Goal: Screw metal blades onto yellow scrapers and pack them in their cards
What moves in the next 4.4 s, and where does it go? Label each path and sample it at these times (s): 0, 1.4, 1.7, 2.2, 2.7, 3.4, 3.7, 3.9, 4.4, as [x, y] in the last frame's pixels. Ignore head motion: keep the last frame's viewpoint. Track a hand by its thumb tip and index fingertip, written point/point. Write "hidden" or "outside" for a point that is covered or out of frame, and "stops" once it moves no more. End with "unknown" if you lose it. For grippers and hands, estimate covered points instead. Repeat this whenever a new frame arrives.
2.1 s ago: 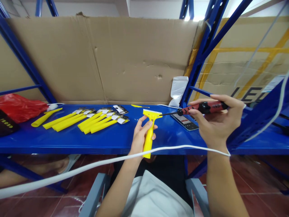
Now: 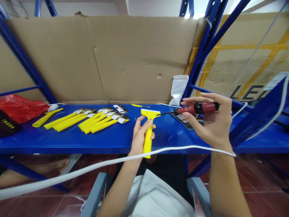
red and black screwdriver: [193, 109] [191, 110] stops
right hand: [177, 118]/[200, 96] [182, 116]/[194, 100] [180, 115]/[192, 106] [182, 115]/[191, 107] [181, 118]/[190, 106] [181, 117]/[191, 105] [179, 118]/[192, 103] stops

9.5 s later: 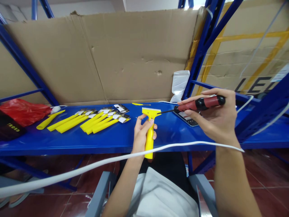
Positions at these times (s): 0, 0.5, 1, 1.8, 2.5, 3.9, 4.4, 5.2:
yellow scraper with metal blade: [150, 132] [150, 132] [150, 132] [150, 131] [149, 131] [118, 134] stops
red and black screwdriver: [196, 105] [195, 104] [194, 104] [194, 103] [193, 103] [154, 113] [151, 116] [155, 112]
left hand: [156, 119]/[147, 116] [156, 119]/[147, 116] [157, 119]/[147, 116] [156, 119]/[148, 116] [156, 119]/[148, 115] [119, 123]/[115, 119] stops
right hand: [182, 114]/[203, 96] [182, 112]/[203, 97] [178, 114]/[201, 95] [177, 112]/[205, 88] [176, 108]/[202, 91] [153, 118]/[158, 111] [149, 120]/[154, 114] [153, 116]/[158, 109]

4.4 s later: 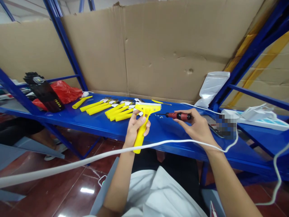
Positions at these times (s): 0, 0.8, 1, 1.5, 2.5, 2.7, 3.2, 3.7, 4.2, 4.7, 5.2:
yellow scraper with metal blade: [142, 127] [142, 126] [143, 126] [143, 126] [151, 132] [151, 133] [151, 132] [152, 133] [153, 132] stops
red and black screwdriver: [176, 116] [183, 112] [194, 108] [207, 107] [187, 117] [188, 117] [192, 117] [193, 117] [198, 113] stops
left hand: [146, 117]/[141, 112] [147, 117]/[141, 111] [147, 116]/[141, 110] [147, 114]/[141, 110] [155, 119]/[154, 114] [154, 120]/[154, 115] [154, 120]/[152, 116] [155, 120]/[152, 116] [157, 120]/[154, 115] [159, 122]/[156, 116] [160, 122]/[157, 116]
right hand: [174, 119]/[180, 114] [180, 115]/[187, 110] [189, 112]/[202, 107] [199, 113]/[221, 107] [185, 122]/[194, 113] [186, 122]/[194, 113] [188, 123]/[199, 113] [189, 122]/[200, 112] [194, 115]/[205, 109] [197, 110]/[204, 108] [199, 109]/[206, 108]

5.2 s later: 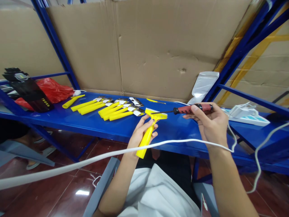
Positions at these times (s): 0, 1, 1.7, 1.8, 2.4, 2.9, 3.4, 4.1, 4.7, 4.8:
yellow scraper with metal blade: [149, 131] [149, 132] [150, 132] [150, 132] [152, 133] [154, 128] stops
red and black screwdriver: [190, 109] [198, 111] [196, 113] [198, 113] [204, 115] [212, 117] [200, 116] [206, 116] [209, 116] [206, 116]
left hand: [154, 120]/[150, 115] [155, 120]/[151, 115] [156, 120]/[152, 115] [156, 120]/[152, 115] [161, 122]/[154, 117] [166, 120]/[157, 114] [161, 118]/[152, 113] [164, 120]/[155, 114] stops
right hand: [190, 107]/[197, 107] [193, 109]/[207, 108] [190, 113]/[206, 107] [190, 114]/[206, 107] [194, 118]/[215, 106] [189, 121]/[221, 107] [189, 123]/[208, 108] [192, 121]/[216, 107] [192, 122]/[220, 105] [191, 124]/[218, 104]

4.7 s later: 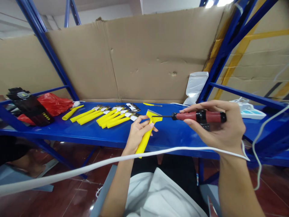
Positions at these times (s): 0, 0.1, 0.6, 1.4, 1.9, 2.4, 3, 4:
red and black screwdriver: [194, 116] [192, 116] [188, 117] stops
right hand: [181, 123]/[200, 105] [181, 125]/[199, 105] [179, 126]/[196, 105] [180, 126]/[195, 108] [179, 126]/[193, 107] [178, 125]/[191, 107] [180, 126]/[192, 111] [178, 123]/[193, 109]

